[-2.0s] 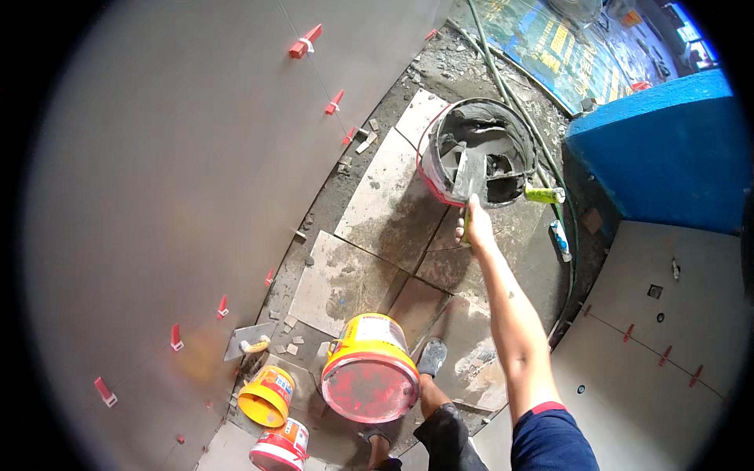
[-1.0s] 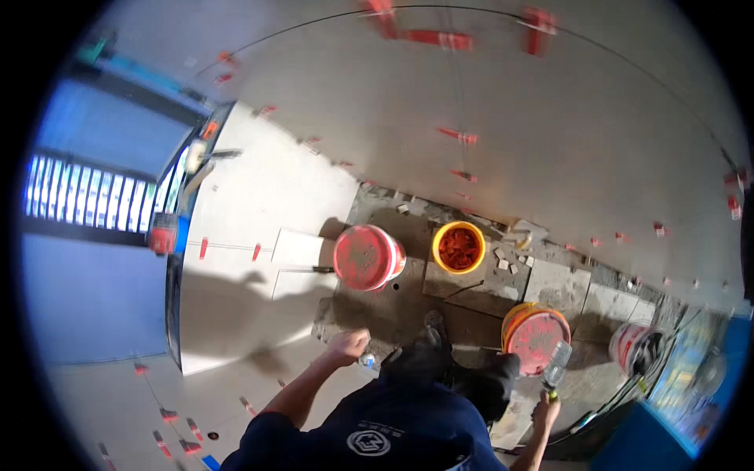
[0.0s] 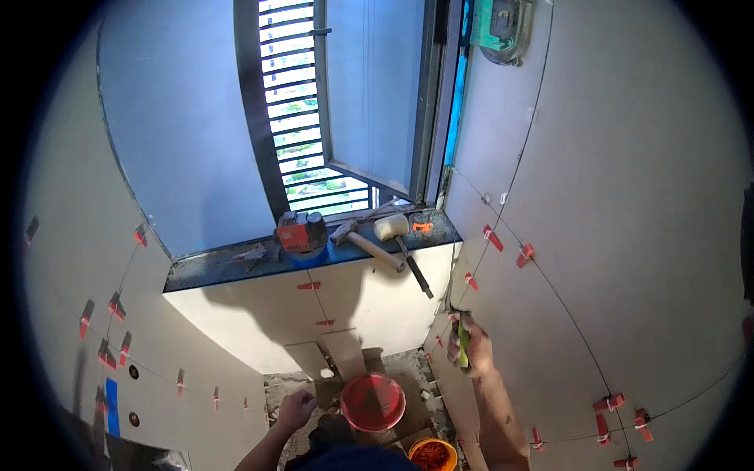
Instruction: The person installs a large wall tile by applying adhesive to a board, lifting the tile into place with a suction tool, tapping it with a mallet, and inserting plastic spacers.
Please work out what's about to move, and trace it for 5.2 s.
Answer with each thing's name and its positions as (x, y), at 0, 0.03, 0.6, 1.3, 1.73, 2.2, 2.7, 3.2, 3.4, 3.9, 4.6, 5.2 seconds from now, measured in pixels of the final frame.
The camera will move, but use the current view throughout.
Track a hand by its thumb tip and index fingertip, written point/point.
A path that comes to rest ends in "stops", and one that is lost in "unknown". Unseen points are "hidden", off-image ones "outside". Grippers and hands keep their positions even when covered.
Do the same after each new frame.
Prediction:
trowel with green handle: (459, 324) (457, 313) (441, 166) (432, 144) (429, 137) (435, 140) (436, 137) (416, 179) (424, 192) (423, 189) (433, 185) (425, 182)
left hand: (316, 402)/(311, 402) (319, 394)/(315, 393) (332, 312)/(334, 307) (348, 308)/(351, 304) (342, 305)/(346, 301) (328, 309)/(330, 303) (325, 299)/(327, 295) (325, 307)/(326, 304) (324, 306)/(324, 302) (323, 307)/(322, 303) (322, 305)/(324, 301) (318, 296)/(317, 294)
right hand: (466, 319)/(459, 331) (465, 306)/(458, 318) (447, 167)/(440, 176) (435, 145)/(429, 155) (430, 137)/(425, 144) (439, 140)/(435, 148) (440, 139)/(431, 145) (415, 190)/(411, 193) (424, 201)/(420, 203) (424, 198)/(420, 199) (438, 192)/(436, 199) (426, 191)/(416, 193)

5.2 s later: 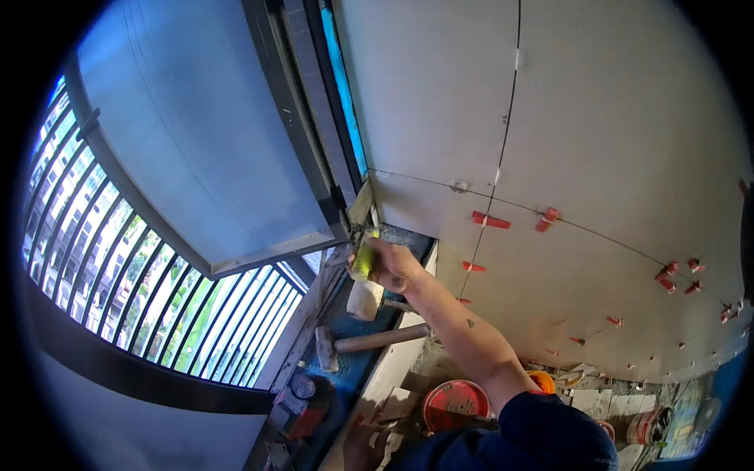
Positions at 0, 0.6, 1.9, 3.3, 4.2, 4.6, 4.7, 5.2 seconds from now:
trowel with green handle: (362, 228) (370, 253) outside (671, 407) stops
bunch of red leveling wedges: hidden hidden hidden hidden hidden (522, 386) (527, 385) (494, 418)
left hand: (386, 431)/(382, 429) (402, 430)/(398, 425) (327, 159)/(333, 163) (442, 384)/(440, 384) (438, 457)/(433, 459) (437, 458)/(432, 459) (437, 458)/(433, 459) (490, 414)/(488, 413)
right hand: (368, 235)/(356, 246) (362, 270)/(353, 275) outside (640, 403)/(639, 408) (519, 382)/(524, 383) (520, 387)/(524, 386) (527, 386)/(529, 387) (488, 428)/(493, 416)

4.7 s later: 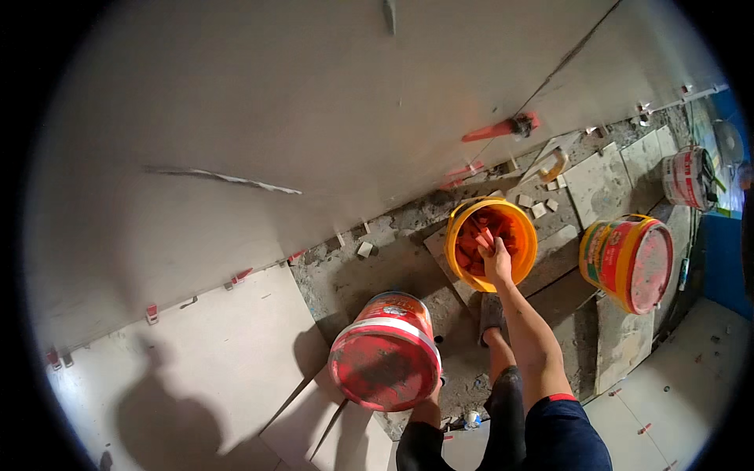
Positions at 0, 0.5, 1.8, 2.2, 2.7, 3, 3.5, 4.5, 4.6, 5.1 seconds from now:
bunch of red leveling wedges: (485, 240) (435, 392) (431, 456) (427, 454) (436, 407) (479, 305) (502, 280) (540, 383) (521, 413) (468, 433)
red leveling wedge: hidden hidden hidden (487, 236) (520, 260) (517, 343) (566, 315) (582, 333) (568, 313) (548, 291)
left hand: (403, 454)/(402, 451) (421, 395)/(422, 381) (430, 444)/(435, 444) (431, 442)/(431, 438) (450, 401)/(444, 395) (506, 305)/(485, 291) (527, 277)/(521, 269) (555, 382)/(553, 378) (531, 410)/(529, 399) (479, 430)/(477, 425)
right hand: (487, 245)/(493, 240) (431, 419)/(430, 390) (473, 250)/(474, 237) (492, 247)/(498, 240) (530, 252)/(530, 250) (540, 321)/(538, 317) (592, 294)/(579, 293) (590, 311)/(582, 311) (578, 299)/(576, 303) (548, 274)/(544, 280)

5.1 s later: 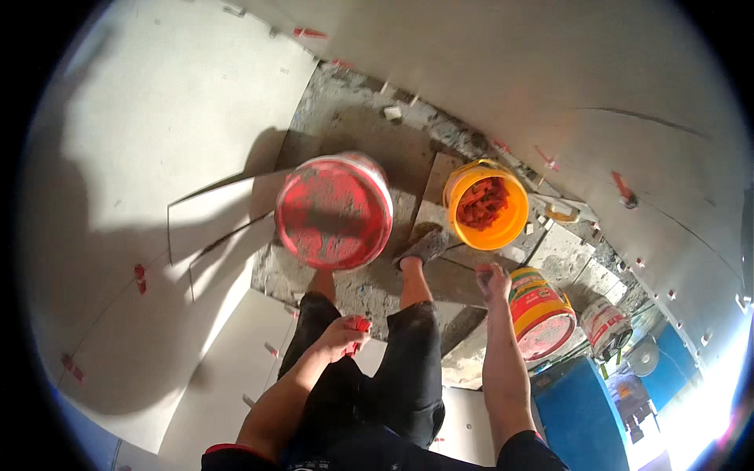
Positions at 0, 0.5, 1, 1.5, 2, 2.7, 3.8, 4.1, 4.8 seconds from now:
bunch of red leveling wedges: (357, 331) (391, 310) (379, 304) (308, 366) outside hidden hidden hidden hidden
red leveling wedge: (483, 272) (492, 277) (503, 282) (516, 289) hidden hidden hidden hidden hidden
left hand: (369, 335)/(369, 328) (394, 319)/(388, 310) (389, 314)/(388, 298) (313, 365)/(310, 334) outside unknown
right hand: (494, 261)/(487, 262) (454, 264)/(447, 275) (483, 228)/(478, 232) (524, 278)/(523, 278) unknown

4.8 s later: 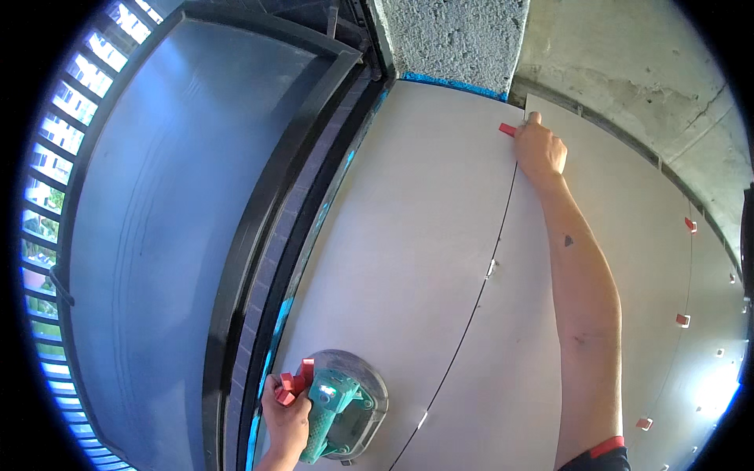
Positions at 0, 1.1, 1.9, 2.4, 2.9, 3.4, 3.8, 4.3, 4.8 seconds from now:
bunch of red leveling wedges: (293, 384) (402, 453) (415, 343) (432, 285) (445, 269) (429, 291) (444, 429) (446, 464) (586, 439)
red leveling wedge: hidden (466, 456) (466, 325) (469, 282) (480, 272) (507, 274) (507, 274) (507, 274) (476, 265)
left hand: (307, 392)/(293, 389) (429, 464)/(416, 452) (420, 340)/(419, 321) (427, 291)/(437, 266) (448, 274)/(461, 256) (457, 299)/(443, 269) (452, 424)/(446, 415) (429, 459)/(446, 449) (467, 255)/(417, 256)
right hand: (522, 126)/(533, 130) (488, 437)/(465, 445) (514, 293)/(532, 257) (532, 352)/(533, 329) (573, 393)/(572, 374) (576, 390)/(582, 369) (441, 455)/(449, 435) outside (572, 447)/(578, 438)

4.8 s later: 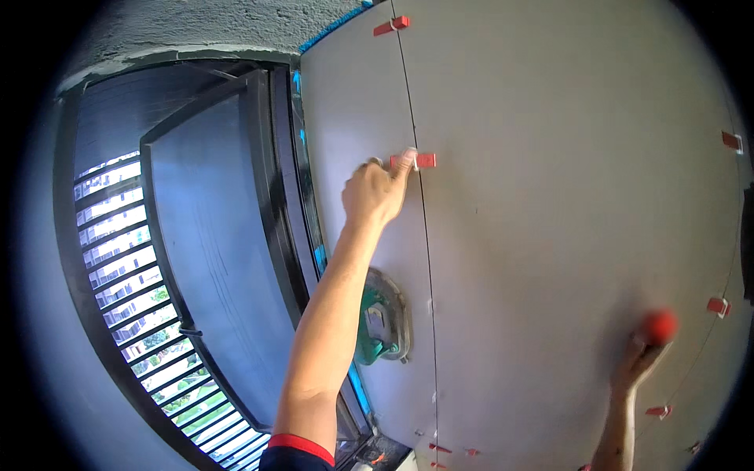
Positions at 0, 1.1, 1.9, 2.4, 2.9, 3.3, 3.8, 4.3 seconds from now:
bunch of red leveling wedges: (659, 326) (540, 403) (492, 434) (527, 387) (599, 327) (632, 329) (651, 350) (472, 413)
red leveling wedge: (413, 160) (432, 158) (432, 158) (432, 158) (432, 158) (432, 158) hidden hidden
red leveling wedge: hidden hidden (469, 414) (428, 340) (438, 299) (435, 298) (439, 296) (446, 286)
left hand: (410, 154)/(383, 174) (493, 407)/(512, 379) (456, 433)/(462, 415) (421, 349)/(418, 336) (417, 308)/(427, 293) (442, 310)/(418, 301) (439, 291)/(424, 300) (428, 402)/(436, 385)
right hand: (639, 338)/(651, 323) (532, 415)/(543, 397) (500, 437)/(494, 441) (539, 390)/(529, 390) (599, 339)/(600, 327) (627, 344)/(635, 324) (633, 371)/(652, 347) (487, 402)/(470, 419)

